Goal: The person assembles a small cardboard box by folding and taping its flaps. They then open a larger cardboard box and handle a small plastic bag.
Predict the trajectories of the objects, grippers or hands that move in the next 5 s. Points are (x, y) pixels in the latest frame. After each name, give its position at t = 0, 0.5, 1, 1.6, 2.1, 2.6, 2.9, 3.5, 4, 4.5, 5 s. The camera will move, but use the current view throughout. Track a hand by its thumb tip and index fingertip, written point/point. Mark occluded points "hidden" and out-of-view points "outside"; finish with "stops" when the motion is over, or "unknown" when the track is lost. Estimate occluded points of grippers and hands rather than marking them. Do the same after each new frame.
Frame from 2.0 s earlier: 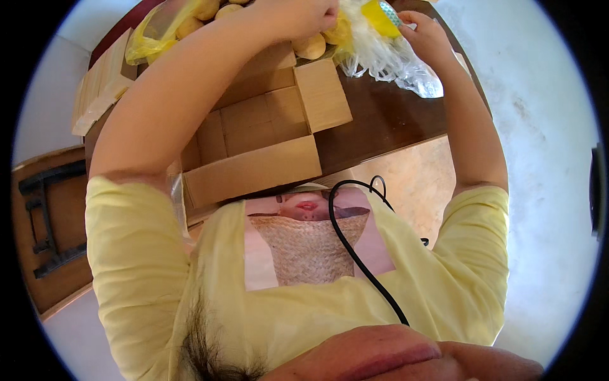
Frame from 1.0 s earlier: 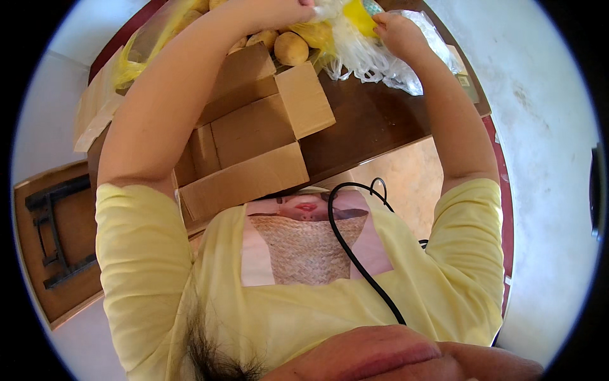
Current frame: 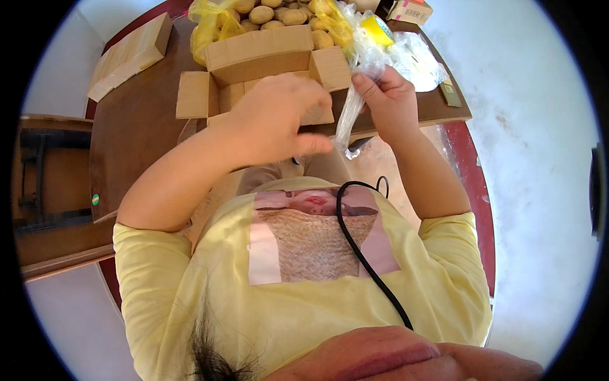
small clear plastic bag: (354, 103) (328, 123) (333, 122) (342, 119) (339, 122) (332, 126) (349, 130) (349, 127) (336, 149) (311, 102) (303, 98)
left hand: (317, 127)/(321, 104) (327, 95)/(317, 101) (329, 102)/(319, 107) (318, 85)/(315, 83) (321, 82)/(325, 77) (318, 84)/(321, 85) (329, 117)/(323, 92) (322, 101)/(328, 88) (337, 109)/(338, 109) (291, 64)/(295, 71) (278, 58)/(286, 56)
right hand: (351, 77)/(349, 79) (337, 97)/(327, 92) (367, 72)/(357, 76) (376, 79)/(368, 80) (388, 89)/(377, 84) (372, 91)/(362, 89) (390, 88)/(374, 82) (398, 86)/(378, 81) (359, 93)/(346, 85) (330, 120)/(321, 113) (321, 129)/(321, 118)

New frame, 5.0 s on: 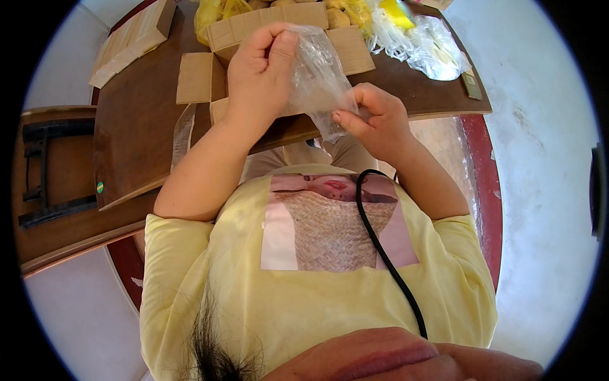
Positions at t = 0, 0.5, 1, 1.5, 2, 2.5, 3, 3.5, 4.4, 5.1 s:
small clear plastic bag: (317, 81) (330, 71) (338, 71) (337, 73) (340, 71) (340, 83) (310, 110) (312, 107) (297, 110) (307, 108)
left hand: (289, 36)/(298, 35) (281, 35)/(292, 35) (283, 37)/(292, 41) (274, 34)/(285, 41) (265, 37)/(273, 40) (271, 36)/(267, 36) (297, 46)/(285, 43) (294, 50)/(282, 47) (285, 49)/(276, 57) (285, 48)/(284, 59)
right hand: (336, 116)/(336, 104) (368, 85)/(365, 81) (390, 73)/(387, 73) (406, 77)/(386, 77) (404, 85)/(359, 79) (421, 98)/(376, 69) (353, 226)/(390, 144) (346, 149)/(328, 90) (337, 153)/(337, 149) (345, 162)/(349, 160)

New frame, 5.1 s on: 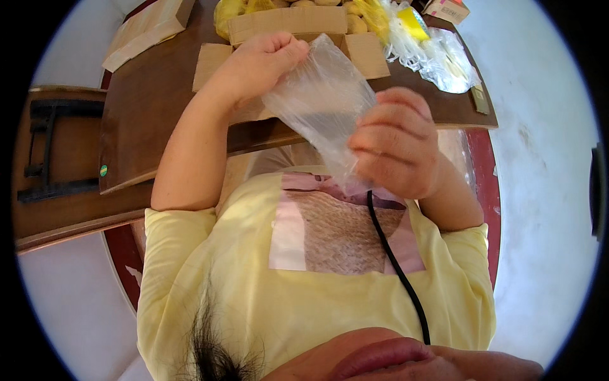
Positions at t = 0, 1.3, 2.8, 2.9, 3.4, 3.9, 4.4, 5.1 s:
small clear plastic bag: (324, 107) (345, 123) (364, 122) (363, 132) (360, 134) (364, 123) (334, 96) (373, 79)
left hand: (306, 48)/(303, 58) (340, 105)/(331, 99) (321, 47)/(335, 51) (339, 56)/(343, 60) (356, 89)/(360, 83) (352, 69)/(349, 76) (343, 56)/(340, 64) (369, 70)/(371, 71)
right hand: (358, 161)/(363, 159) (388, 95)/(383, 78) (394, 79)/(382, 71) (390, 83)/(379, 74) (377, 87)/(369, 80) (395, 74)/(400, 44) (384, 112)/(376, 121) (385, 86)/(383, 89)

